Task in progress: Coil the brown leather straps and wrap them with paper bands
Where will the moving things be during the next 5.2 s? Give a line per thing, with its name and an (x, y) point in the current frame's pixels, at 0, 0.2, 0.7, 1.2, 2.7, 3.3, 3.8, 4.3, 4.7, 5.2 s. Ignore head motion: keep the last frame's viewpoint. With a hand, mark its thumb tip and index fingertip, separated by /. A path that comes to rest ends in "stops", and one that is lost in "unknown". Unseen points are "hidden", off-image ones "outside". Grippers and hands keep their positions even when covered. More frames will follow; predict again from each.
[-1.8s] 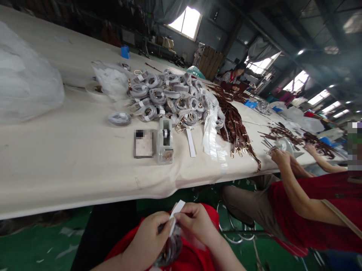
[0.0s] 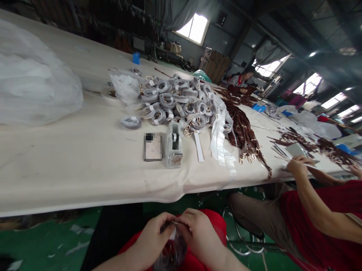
coiled strap in plastic sleeve: (173, 251) (170, 254) (177, 255) (180, 256) (170, 255) (177, 234) (172, 227) (168, 219) (166, 213) (166, 218)
white paper band: (173, 232) (172, 232) (180, 232) (182, 232) (175, 233) (174, 232) (169, 223) (164, 215) (166, 204) (166, 207)
left hand: (175, 226)/(179, 225) (171, 233)/(178, 226) (179, 240)/(186, 238) (179, 242)/(184, 239) (175, 230)/(182, 222) (179, 231)/(180, 224) unknown
right hand: (181, 227)/(174, 230) (181, 233)/(171, 231) (180, 228)/(179, 230) (185, 231)/(186, 230) (183, 238)/(172, 236) (197, 183)/(193, 174) (177, 152)/(176, 155) (181, 171)/(182, 178) (172, 213)/(169, 222) (168, 213)/(167, 226)

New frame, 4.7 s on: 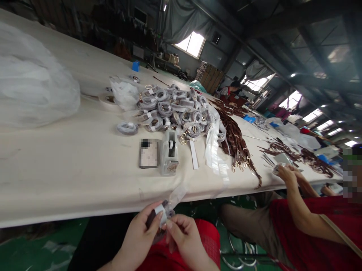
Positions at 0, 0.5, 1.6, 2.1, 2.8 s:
coiled strap in plastic sleeve: (161, 222) (160, 228) (162, 232) (168, 239) (170, 244)
white paper band: (161, 213) (161, 216) (162, 212) (168, 217) (161, 228)
left hand: (161, 213)/(162, 204) (160, 213)/(161, 207) (169, 216)/(168, 207) (167, 225)/(173, 210) (163, 219)/(167, 215)
right hand: (167, 221)/(163, 232) (163, 222)/(160, 237) (174, 226)/(178, 227) (176, 229)/(172, 220) (165, 266)/(165, 237)

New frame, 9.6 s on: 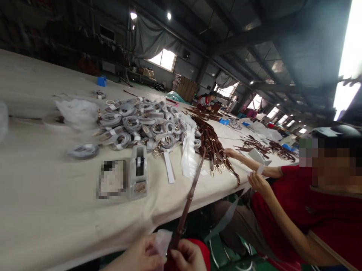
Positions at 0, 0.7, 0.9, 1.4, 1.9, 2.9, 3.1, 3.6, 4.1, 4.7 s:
brown leather strap with clasps: (187, 207) (177, 219) (178, 220) (181, 222) (188, 222) (214, 229) (211, 236) (207, 241) (205, 232) (197, 233)
long clear plastic sleeve: (162, 242) outside outside (161, 269) outside outside outside outside outside outside
left hand: (162, 254)/(165, 246) outside outside outside outside outside outside outside outside outside
right hand: (176, 248)/(175, 252) (161, 255)/(159, 254) (153, 266)/(154, 261) (155, 256)/(161, 260) (181, 226)/(181, 232) (202, 236)/(194, 236) (202, 244)/(193, 245) (198, 254)/(187, 257) (198, 241)/(190, 247) (184, 248)/(176, 251)

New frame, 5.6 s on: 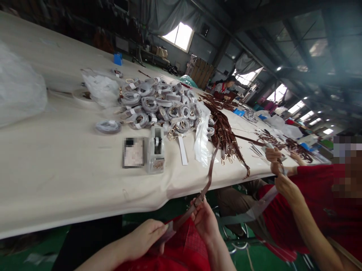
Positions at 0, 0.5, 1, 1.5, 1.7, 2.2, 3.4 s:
brown leather strap with clasps: (196, 203) (192, 202) (190, 200) (185, 207) (184, 209) (183, 206) (193, 192)
long clear plastic sleeve: (166, 234) (169, 227) (165, 227) (165, 228) (168, 224) (173, 218) (178, 203)
left hand: (171, 222)/(164, 251) (175, 215)/(171, 241) (170, 213)/(164, 238) (170, 215)/(166, 240) (171, 214)/(168, 236) (177, 207)/(176, 226) (188, 205)/(183, 212)
right hand: (203, 199)/(195, 200) (198, 199)/(193, 203) (191, 200)/(189, 201) (187, 204)/(184, 207) (183, 208)/(181, 210) (181, 211)/(182, 214) (190, 192)/(184, 194)

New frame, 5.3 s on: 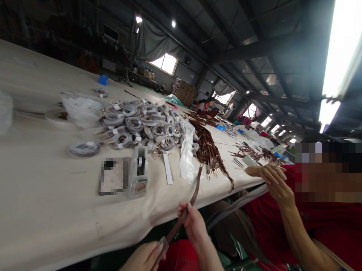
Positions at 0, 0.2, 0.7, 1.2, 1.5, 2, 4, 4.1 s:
brown leather strap with clasps: (184, 215) (172, 226) (174, 229) (187, 216) (195, 195) (204, 202) (154, 250) (157, 245)
long clear plastic sleeve: (161, 250) (158, 251) (161, 254) (183, 226) (187, 214) (191, 221) (155, 251) (158, 246)
left hand: (164, 240)/(164, 262) (163, 239)/(163, 259) (164, 244)/(163, 268) (187, 215)/(187, 235) (195, 201)/(193, 218) (206, 201)/(204, 215) (154, 219)/(155, 221) (154, 225)/(157, 228)
right hand: (186, 208)/(177, 209) (169, 229)/(161, 231) (175, 223)/(167, 225) (195, 197)/(184, 198) (197, 189)/(187, 187) (220, 183)/(199, 182) outside (160, 267)/outside

